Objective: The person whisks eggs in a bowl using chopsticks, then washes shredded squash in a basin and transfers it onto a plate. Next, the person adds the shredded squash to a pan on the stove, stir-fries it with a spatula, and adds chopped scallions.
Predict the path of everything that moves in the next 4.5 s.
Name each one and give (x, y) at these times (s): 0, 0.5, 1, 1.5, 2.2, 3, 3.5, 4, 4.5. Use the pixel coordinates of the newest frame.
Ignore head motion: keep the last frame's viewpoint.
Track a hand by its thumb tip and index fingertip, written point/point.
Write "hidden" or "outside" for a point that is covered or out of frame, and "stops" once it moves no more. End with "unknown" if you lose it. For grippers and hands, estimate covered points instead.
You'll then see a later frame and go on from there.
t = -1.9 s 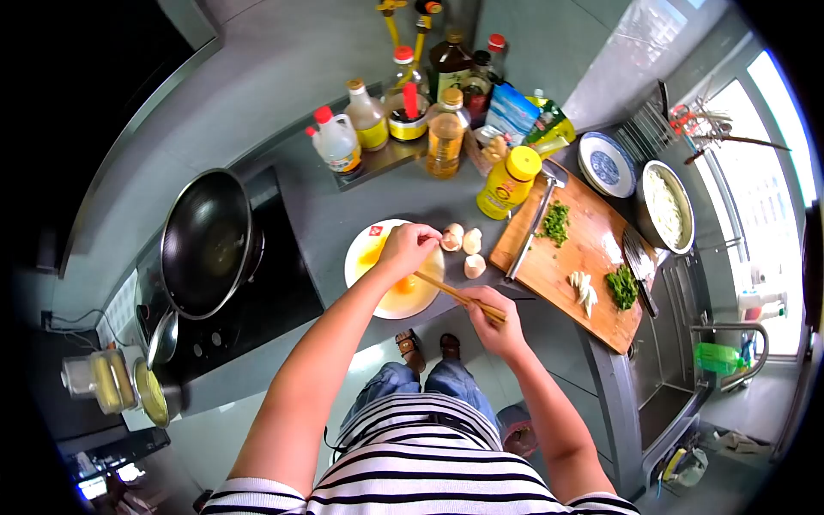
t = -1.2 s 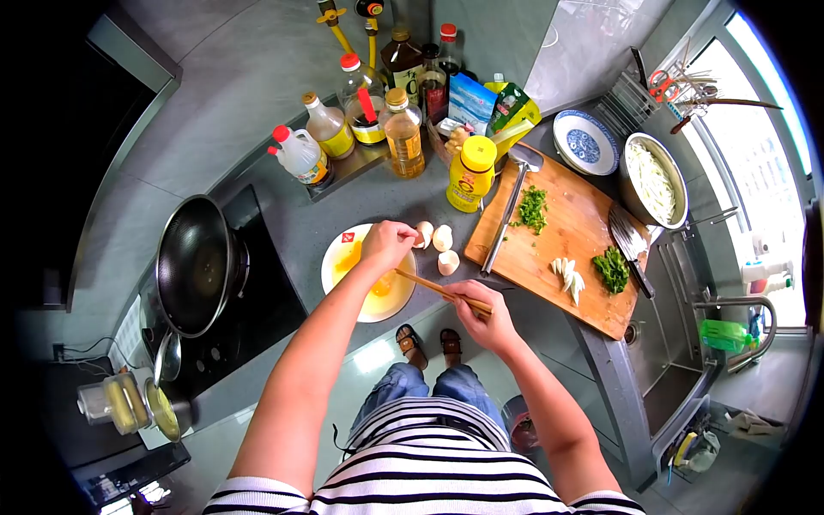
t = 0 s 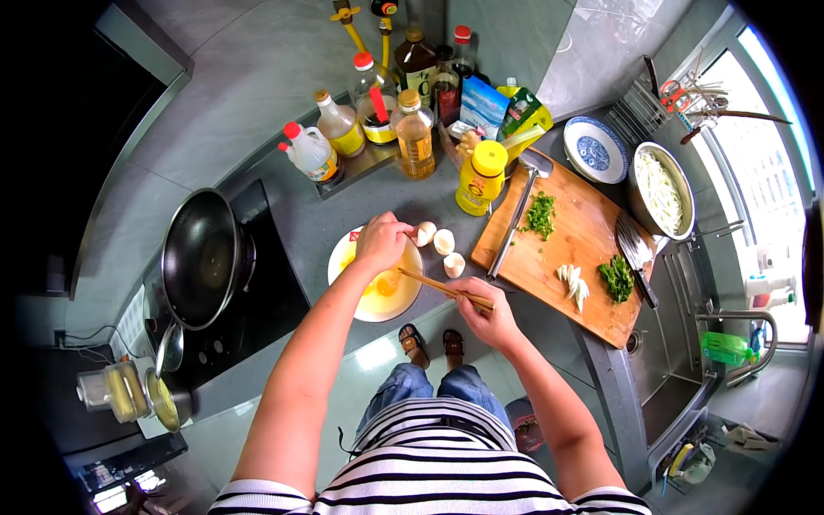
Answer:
pair of wooden chopsticks: (445, 288) (448, 289) (449, 289) (451, 284) (389, 262) (384, 261) stops
left hand: (400, 233)/(410, 232) (406, 231)/(414, 229) (415, 227)/(424, 230) (392, 228)/(396, 219) (334, 262)/(336, 251) (328, 257)/(327, 248) stops
right hand: (462, 299)/(452, 287) (465, 298)/(454, 288) (466, 299)/(455, 289) (468, 293)/(458, 285) (402, 266)/(396, 259) (403, 259)/(394, 258) stops

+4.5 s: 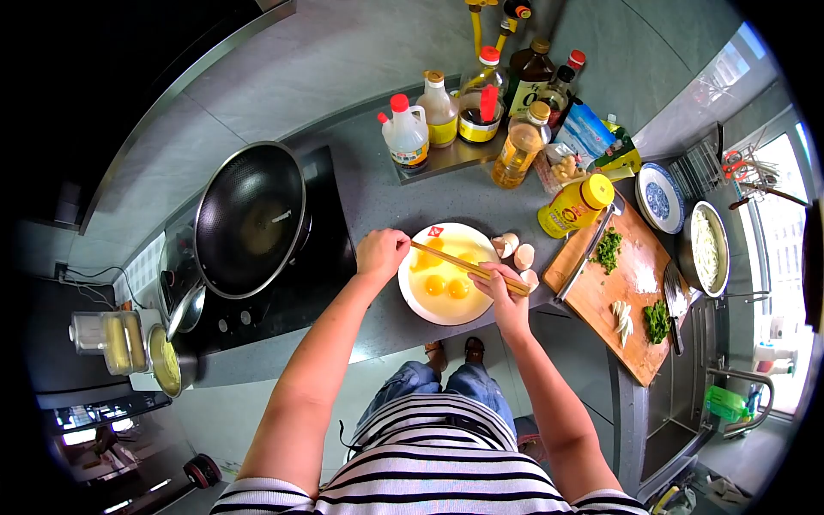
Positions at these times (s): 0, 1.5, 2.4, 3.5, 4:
pair of wooden chopsticks: (469, 267) (498, 280) (560, 309) (558, 311) (553, 310)
left hand: (405, 242)/(405, 243) (425, 238)/(429, 239) (504, 245)/(501, 243) (518, 261)/(520, 257) (522, 254)/(523, 251)
right hand: (495, 271)/(481, 267) (517, 282)/(506, 278) (574, 314)/(564, 309) (571, 316)/(559, 311) (564, 315)/(556, 310)

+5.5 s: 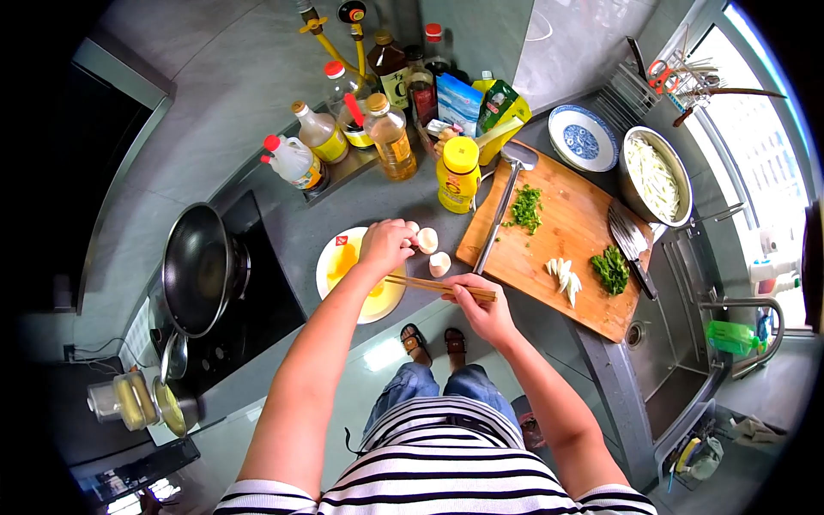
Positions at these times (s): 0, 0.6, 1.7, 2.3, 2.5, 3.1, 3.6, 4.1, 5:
pair of wooden chopsticks: (440, 286) (426, 279) (401, 276) stops
cracked eggshell: (412, 230) (412, 230) (412, 230) (412, 230) (408, 233) (420, 227) (515, 311) (566, 464) hidden
cracked eggshell: (427, 239) (427, 239) (427, 239) (427, 239) (427, 239) (432, 236) (540, 351) (579, 491) hidden
cracked eggshell: (439, 264) (439, 264) (439, 264) (439, 264) (439, 264) (432, 247) (537, 363) (572, 494) hidden
left hand: (412, 252)/(413, 243) (348, 247)/(353, 242) (372, 273)/(364, 255) (390, 252)/(383, 230) (404, 250)/(399, 217) (413, 241)/(420, 213) (521, 349)/(538, 316) (566, 484)/(589, 466) (434, 341)/(428, 321)
right hand: (455, 289)/(446, 285) (441, 284)/(432, 280) (432, 276)/(420, 270) (440, 279)/(444, 269) (439, 267)/(448, 235) (426, 255)/(438, 226) (526, 366)/(551, 348) (569, 495)/(586, 490) (483, 363)/(492, 339)

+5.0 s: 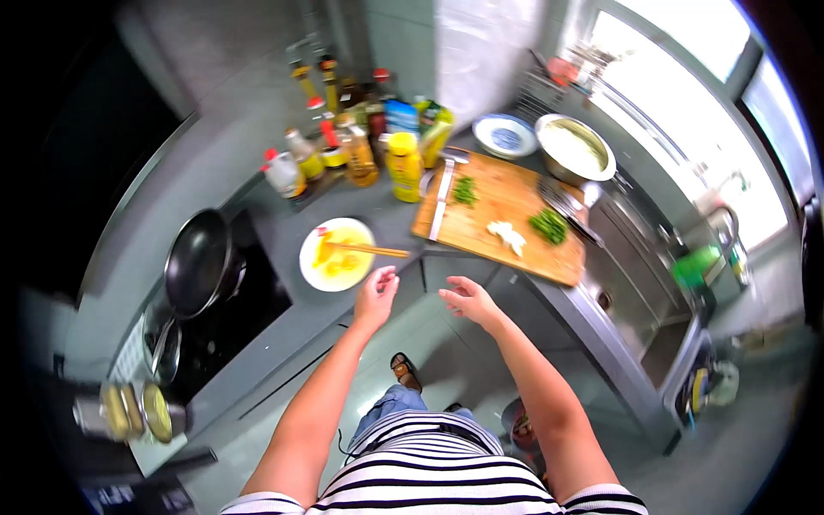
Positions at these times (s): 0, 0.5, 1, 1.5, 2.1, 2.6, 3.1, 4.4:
pair of wooden chopsticks: (367, 248) (344, 232) (368, 209) (372, 204) (380, 213) (382, 201) (383, 191) (393, 186)
left hand: (398, 281)/(392, 268) (322, 283)/(321, 281) (324, 287)/(320, 280) (309, 275)/(312, 269) (299, 269)/(306, 263) stops
right hand: (441, 291)/(449, 282) (375, 217)/(372, 221) (382, 194)/(378, 199) (393, 169)/(384, 180) (399, 170)/(389, 182) (395, 171)/(384, 184) (404, 158)/(393, 170) (411, 150)/(404, 164)

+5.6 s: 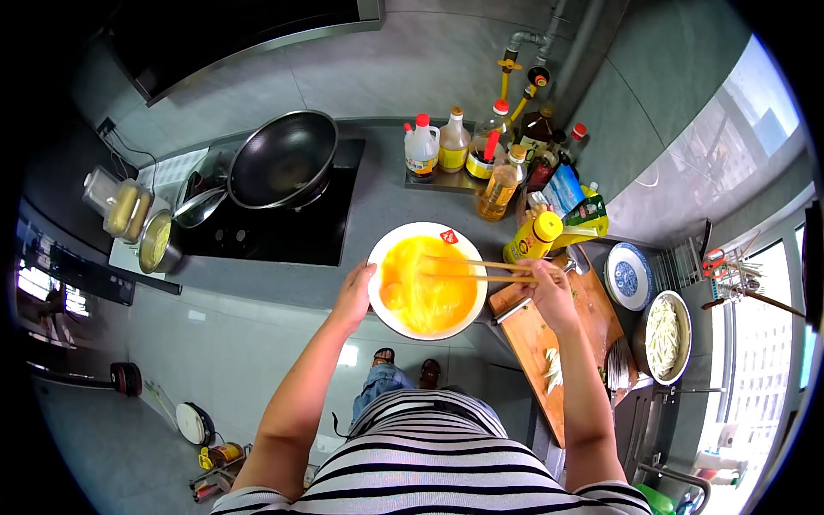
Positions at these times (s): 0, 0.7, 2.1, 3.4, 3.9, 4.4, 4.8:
pair of wooden chopsticks: (493, 270) (498, 280) (507, 271) (504, 293) (509, 278) (510, 289) (518, 283)
right hand: (538, 260)/(519, 262) (531, 266)/(513, 268) (538, 255)/(526, 261) (519, 276)/(502, 281) (518, 271)/(502, 275) (528, 271)/(511, 276) (535, 269)/(519, 272)

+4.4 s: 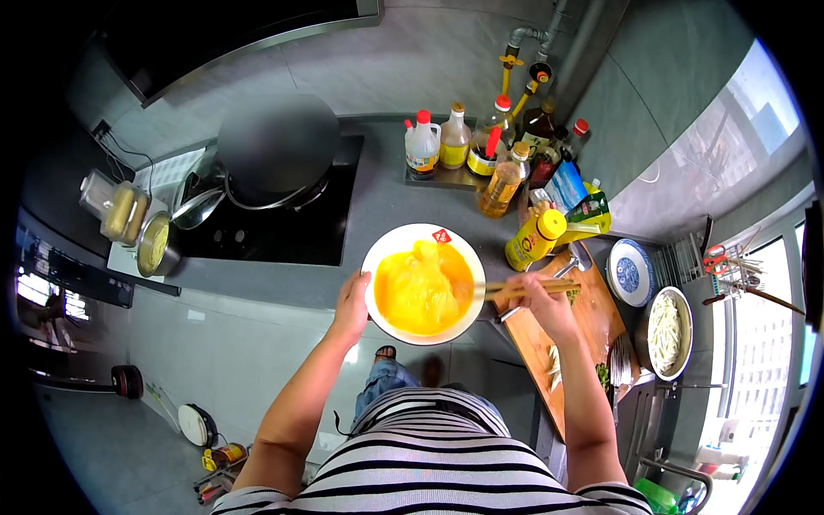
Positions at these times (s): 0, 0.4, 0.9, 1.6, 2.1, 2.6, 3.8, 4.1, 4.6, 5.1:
white bowl of eggs: (424, 285) (423, 283) (426, 283) (429, 281) (431, 280) (436, 280) stops
pair of wooden chopsticks: (515, 288) (523, 282) (519, 281) (518, 283) (528, 273) (524, 271) (538, 265) (531, 285) (524, 273) (523, 262)
left hand: (366, 273)/(377, 267) (366, 272)/(378, 273) (367, 269)/(380, 269) (370, 266)/(382, 264) (373, 264)/(386, 265) (380, 264)/(391, 266) stops
right hand: (534, 270)/(516, 275) (540, 268)/(524, 271) (532, 266)/(515, 270) (532, 268)/(515, 276) (543, 265)/(527, 270) (545, 262)/(529, 266) (557, 260)/(541, 266) (550, 264)/(536, 271) (533, 267)/(516, 272) (547, 253)/(530, 256)

